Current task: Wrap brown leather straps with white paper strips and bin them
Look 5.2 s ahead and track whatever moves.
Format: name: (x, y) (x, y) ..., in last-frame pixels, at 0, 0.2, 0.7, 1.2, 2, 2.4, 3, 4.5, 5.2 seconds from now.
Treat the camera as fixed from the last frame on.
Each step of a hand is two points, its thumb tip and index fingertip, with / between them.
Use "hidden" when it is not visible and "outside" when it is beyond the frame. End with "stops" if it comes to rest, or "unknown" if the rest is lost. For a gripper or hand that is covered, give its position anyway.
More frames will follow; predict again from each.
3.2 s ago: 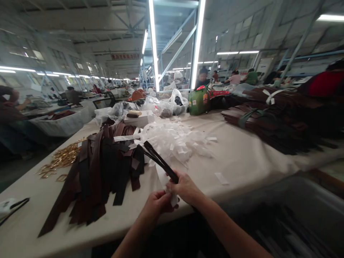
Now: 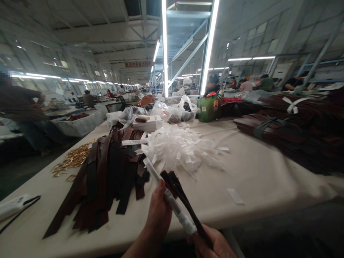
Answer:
dark brown leather strap: (189, 226) (190, 224) (185, 221) (184, 219) (190, 220) (192, 219) (203, 224) hidden hidden
dark brown leather strap: hidden (201, 226) (195, 225) (193, 222) (206, 225) (204, 228) (216, 232) hidden hidden
dark brown leather strap: hidden (202, 226) (197, 225) (195, 222) (208, 225) (206, 228) (219, 232) hidden hidden
white paper strip: (173, 203) (178, 208) (179, 211) (176, 203) (171, 192) (185, 207) (202, 222) hidden hidden
left hand: (164, 180)/(171, 180) (181, 203)/(190, 200) (163, 181)/(173, 184) unknown

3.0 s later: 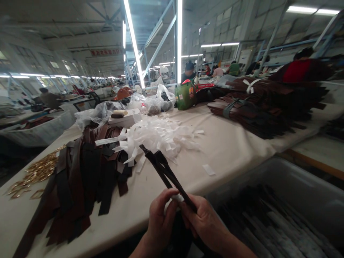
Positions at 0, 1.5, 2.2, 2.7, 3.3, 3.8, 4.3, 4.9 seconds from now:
dark brown leather strap: (189, 203) hidden hidden (202, 188) (180, 183) (193, 186) (200, 214) (199, 211)
dark brown leather strap: (191, 203) hidden hidden (207, 187) (182, 181) (196, 183) (210, 211) (209, 211)
white paper strip: hidden hidden hidden (152, 164) (161, 178) (158, 166) stops
left hand: (175, 201)/(178, 193) (173, 187)/(173, 178) (142, 166)/(143, 168) (150, 173)/(150, 178) (157, 182)/(156, 182) (162, 170)/(161, 175) (159, 165)/(160, 168) (161, 169)/(160, 171)

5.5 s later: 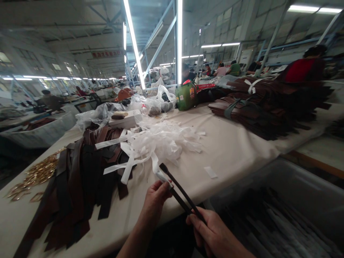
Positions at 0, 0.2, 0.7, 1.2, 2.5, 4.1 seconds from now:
dark brown leather strap: (191, 214) (193, 218) (188, 209) (195, 208) (170, 195) (181, 187)
dark brown leather strap: (199, 214) (205, 218) (200, 211) (208, 211) hidden (192, 188)
white paper strip: (156, 165) (145, 168) (147, 166) (176, 180) (151, 172) (167, 167)
left hand: (167, 181)/(168, 180) (155, 175)/(156, 174) (152, 172)/(158, 171) (190, 193)/(199, 201) (159, 179)/(173, 179) (145, 159)/(157, 160)
right hand: (190, 212)/(189, 227) (197, 218)/(195, 234) (189, 206)/(188, 222) (200, 215)/(199, 228) unknown

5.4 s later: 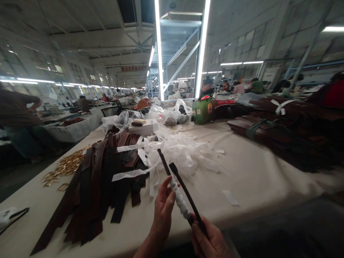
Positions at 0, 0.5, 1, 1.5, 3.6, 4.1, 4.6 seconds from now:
dark brown leather strap: (189, 217) (188, 220) (191, 225) (204, 230) hidden hidden hidden
dark brown leather strap: hidden (202, 227) (205, 232) (222, 237) hidden hidden (213, 219)
white paper strip: (180, 200) (176, 206) (186, 219) (202, 228) hidden hidden hidden
white paper strip: (132, 173) (132, 173) (132, 173) (132, 173) (132, 173) (140, 173) (192, 203)
left hand: (172, 188)/(169, 177) (156, 181)/(157, 175) (179, 203)/(180, 202) (199, 214)/(200, 211) (164, 183)/(165, 177) (140, 173)/(141, 175) (199, 218)/(201, 237)

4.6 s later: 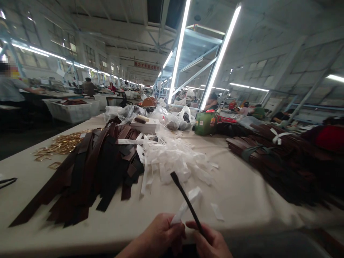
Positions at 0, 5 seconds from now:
dark brown leather strap: (200, 228) (178, 242)
white paper strip: (183, 208) (162, 205)
left hand: (188, 224)/(185, 242) (160, 193)/(164, 189)

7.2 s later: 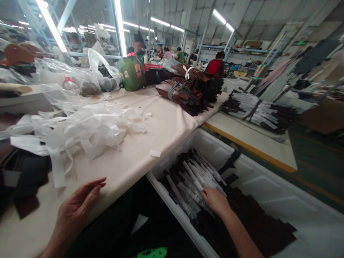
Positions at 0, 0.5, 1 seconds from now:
left hand: (99, 188)/(101, 182) (97, 178)/(105, 175) (107, 161)/(113, 158)

